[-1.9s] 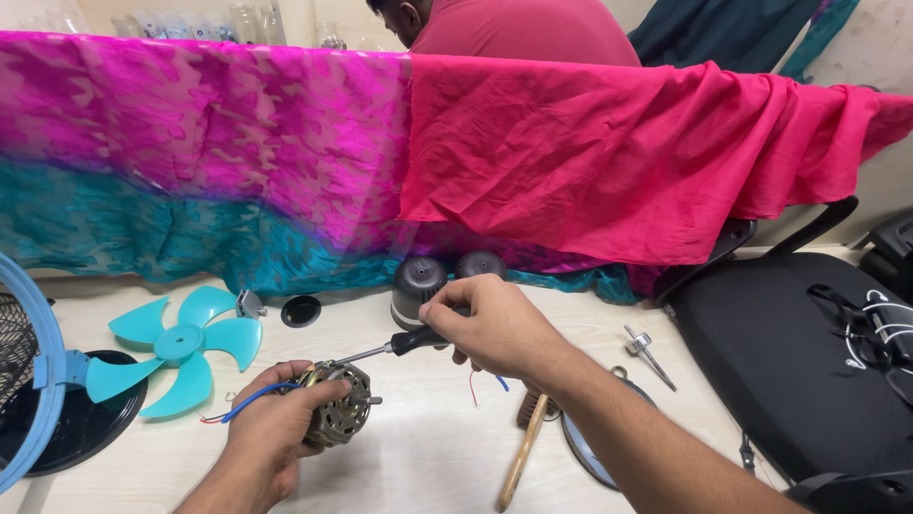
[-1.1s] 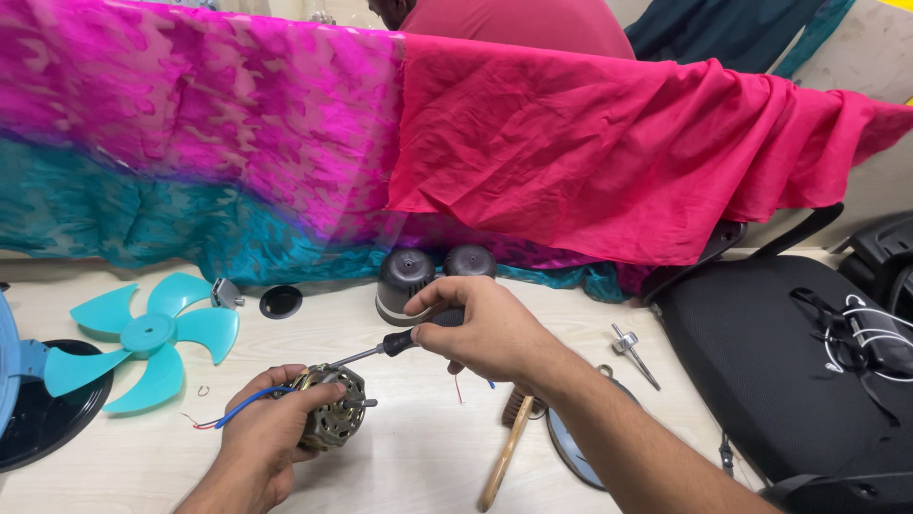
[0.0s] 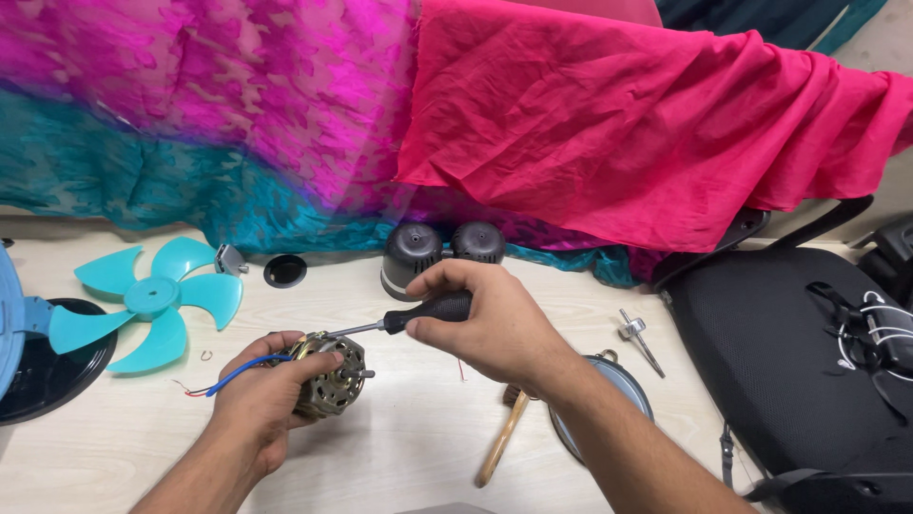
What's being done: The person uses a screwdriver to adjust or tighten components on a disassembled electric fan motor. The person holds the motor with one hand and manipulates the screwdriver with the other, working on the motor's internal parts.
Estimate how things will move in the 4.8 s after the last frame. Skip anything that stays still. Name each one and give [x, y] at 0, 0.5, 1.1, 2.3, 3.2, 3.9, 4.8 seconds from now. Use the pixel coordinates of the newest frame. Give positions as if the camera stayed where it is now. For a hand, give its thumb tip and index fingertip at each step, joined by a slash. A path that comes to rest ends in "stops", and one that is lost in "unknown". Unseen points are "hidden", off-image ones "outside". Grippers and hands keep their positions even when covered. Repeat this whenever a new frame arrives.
metal fan motor with blue wire: [330, 376] [327, 369] [318, 354] [311, 355] stops
left hand: [336, 358]/[307, 340] [332, 351]/[303, 335] [326, 339]/[296, 319] stops
right hand: [404, 322]/[412, 302] [409, 316]/[413, 320] [418, 308]/[420, 316] [407, 322]/[406, 300] [411, 306]/[405, 322] [408, 338]/[409, 316] [416, 309]/[412, 314]

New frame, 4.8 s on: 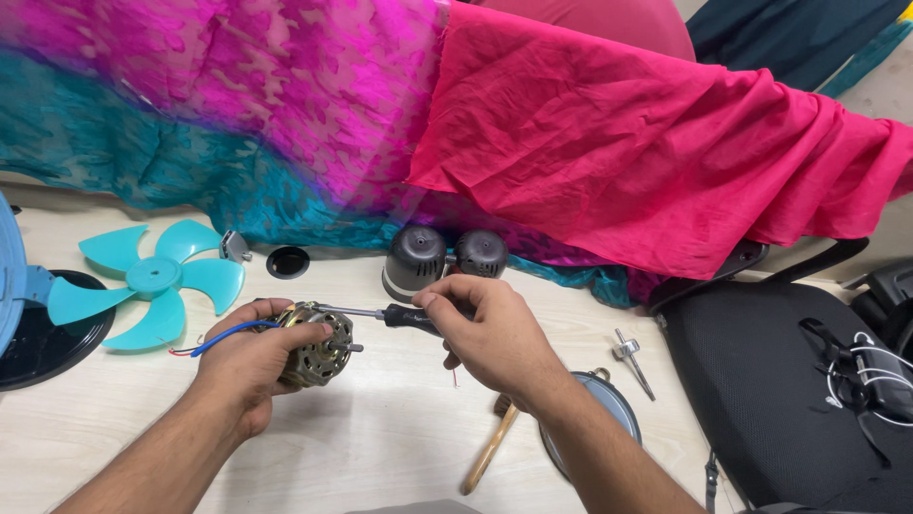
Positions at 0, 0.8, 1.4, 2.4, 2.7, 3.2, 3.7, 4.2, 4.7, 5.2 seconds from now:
metal fan motor with blue wire: [315, 346] [311, 350] [310, 378] [316, 357] [319, 361] [302, 369] [299, 371] [295, 370] [290, 364] [273, 374]
black-handled screwdriver: [389, 316] [383, 327] [385, 345] [397, 311] [400, 304] [384, 312] [378, 303] [377, 309] [368, 302] [348, 297]
left hand: [327, 332]/[299, 311] [323, 339]/[293, 318] [322, 366]/[294, 346] [329, 347]/[298, 323] [332, 353]/[302, 327] [315, 360]/[283, 337] [313, 364]/[281, 340] [309, 360]/[282, 338] [303, 357]/[276, 333] [285, 364]/[255, 346]
right hand: [426, 302]/[420, 308] [403, 316]/[410, 331] [417, 329]/[415, 353] [443, 275]/[455, 264] [451, 270]/[470, 268] [435, 282]/[447, 269] [443, 273]/[447, 256] [443, 283]/[451, 270] [434, 281]/[449, 257] [410, 260]/[417, 238]

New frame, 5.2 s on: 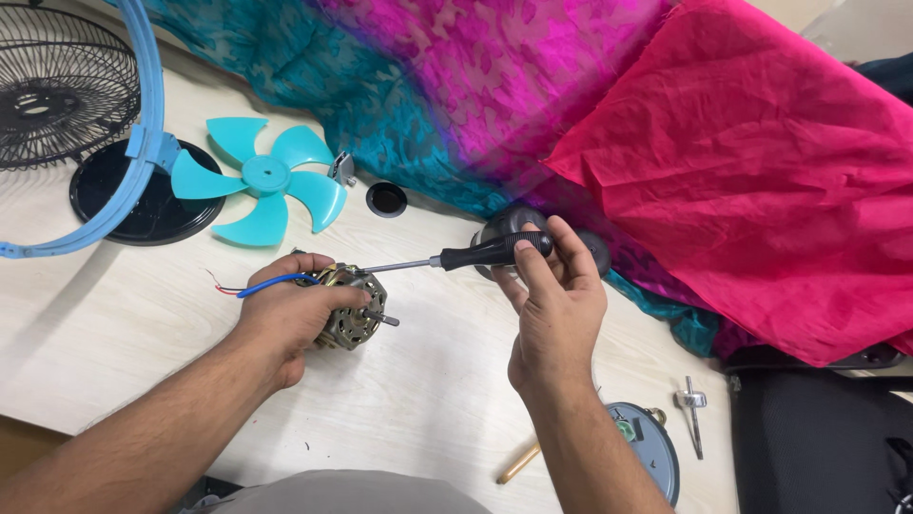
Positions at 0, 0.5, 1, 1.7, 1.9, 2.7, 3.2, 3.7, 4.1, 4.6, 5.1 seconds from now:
metal fan motor with blue wire: [349, 307] [366, 317] [372, 325] [367, 317] [373, 315] [392, 316] [388, 300] [361, 297] [375, 289] stops
black-handled screwdriver: [448, 260] [466, 272] [525, 344] [433, 350] [440, 354] [475, 391] [486, 325] [497, 256] [482, 263] [478, 267] [479, 275]
left hand: [365, 302]/[340, 273] [382, 312]/[351, 282] [395, 334]/[369, 293] [386, 343]/[373, 297] [395, 342]/[379, 296] [411, 344]/[402, 291] [408, 330]/[398, 276] [381, 294]/[357, 252] [391, 283]/[365, 247] [387, 286]/[360, 253] [391, 290]/[364, 254]
right hand: [527, 245]/[539, 223] [534, 258]/[546, 235] [529, 238]/[523, 232] [395, 314]/[400, 317] [398, 316]/[407, 322] [416, 316]/[426, 325] [418, 302]/[425, 302] [570, 233]/[572, 229] [557, 254]/[554, 247] [556, 258]/[552, 251] [558, 271]/[553, 265]

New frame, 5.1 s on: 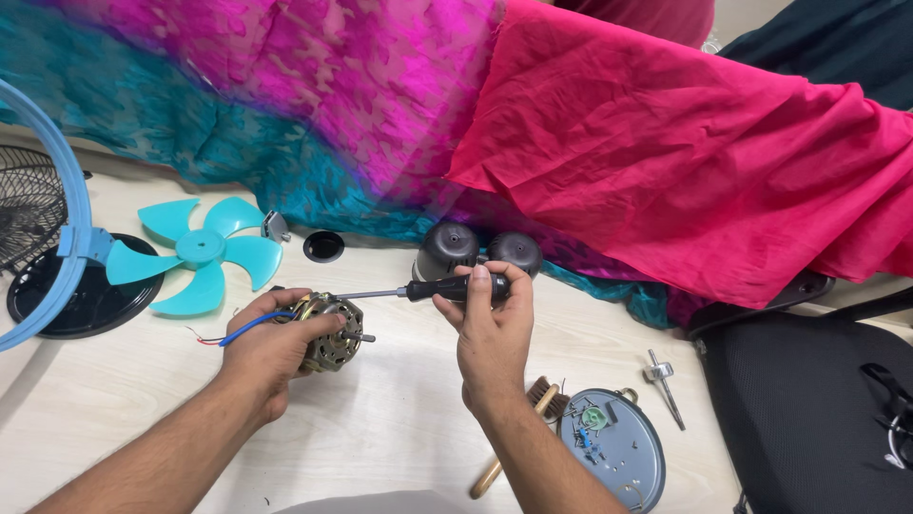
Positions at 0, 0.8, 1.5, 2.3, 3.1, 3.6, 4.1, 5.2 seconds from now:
metal fan motor with blue wire: [327, 333] [323, 335] [322, 339] [322, 316] [321, 315] [329, 318] stops
black-handled screwdriver: [414, 291] [410, 293] [381, 302] [403, 281] [404, 284] [410, 283] stops
left hand: [341, 323]/[315, 298] [342, 327]/[313, 300] [331, 326]/[301, 308] [335, 306]/[305, 283] [336, 303]/[306, 279] stops
right hand: [480, 271]/[480, 267] [479, 272]/[479, 267] [434, 283]/[431, 281] [472, 264]/[465, 264] [477, 268]/[467, 269] [481, 271]/[474, 269] stops

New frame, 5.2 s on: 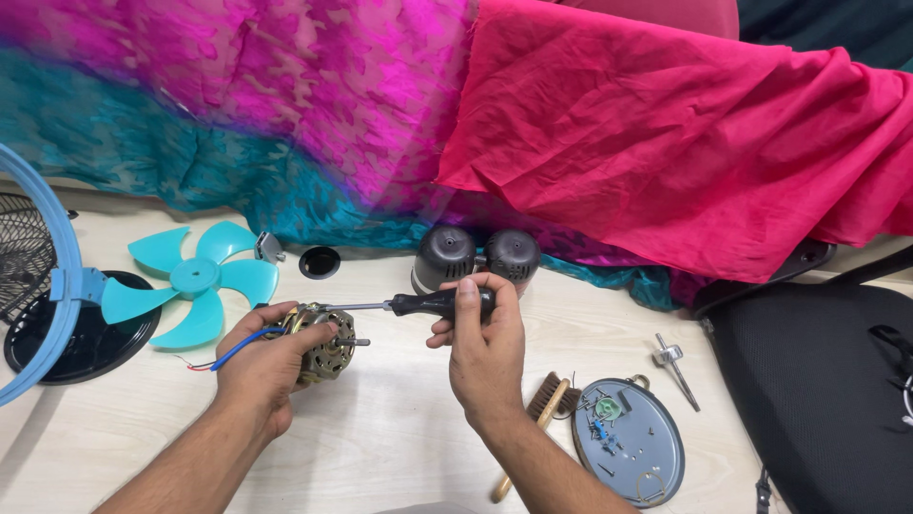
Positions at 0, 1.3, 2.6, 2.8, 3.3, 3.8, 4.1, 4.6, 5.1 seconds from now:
metal fan motor with blue wire: [320, 343] [323, 344] [309, 363] [320, 369] [319, 375] [313, 374] [315, 367] stops
black-handled screwdriver: [398, 304] [405, 307] [388, 325] [388, 331] [384, 332] [376, 325] [381, 321] [377, 323] [373, 325]
left hand: [333, 329]/[300, 309] [337, 332]/[303, 309] [326, 349]/[295, 329] [333, 357]/[302, 338] [331, 364]/[306, 344] [326, 361]/[300, 341] [327, 353]/[298, 332] stops
right hand: [467, 284]/[458, 285] [475, 287]/[463, 291] [422, 331]/[414, 310] [432, 306]/[441, 336] [401, 330]/[400, 315] [393, 326]/[400, 292] [417, 301]/[414, 311] [411, 302]/[416, 331] [409, 287]/[412, 334]

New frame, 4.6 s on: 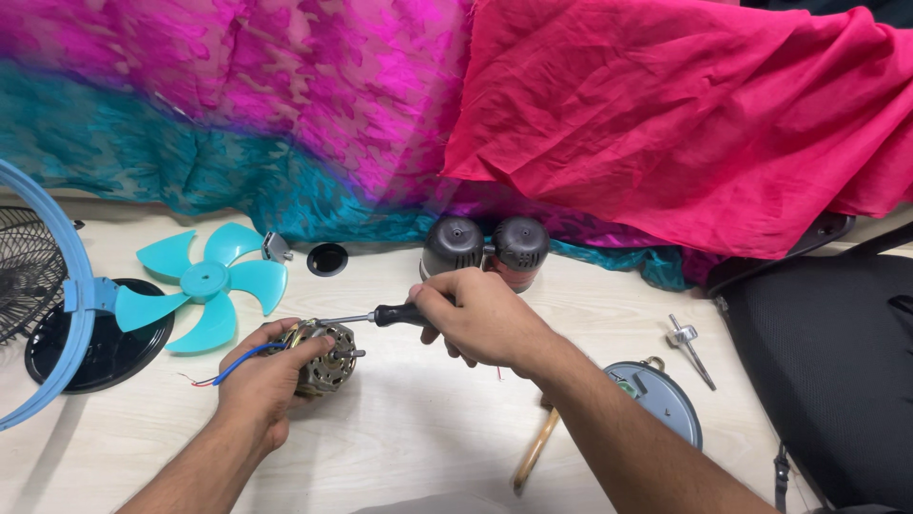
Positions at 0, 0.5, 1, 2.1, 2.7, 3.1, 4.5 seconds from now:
right hand: [414, 294]/[421, 323] [412, 279]/[416, 325] [404, 326]/[406, 306] [408, 316]/[404, 310] [423, 315]/[407, 319] [416, 331]/[413, 318] [440, 318]/[424, 331]

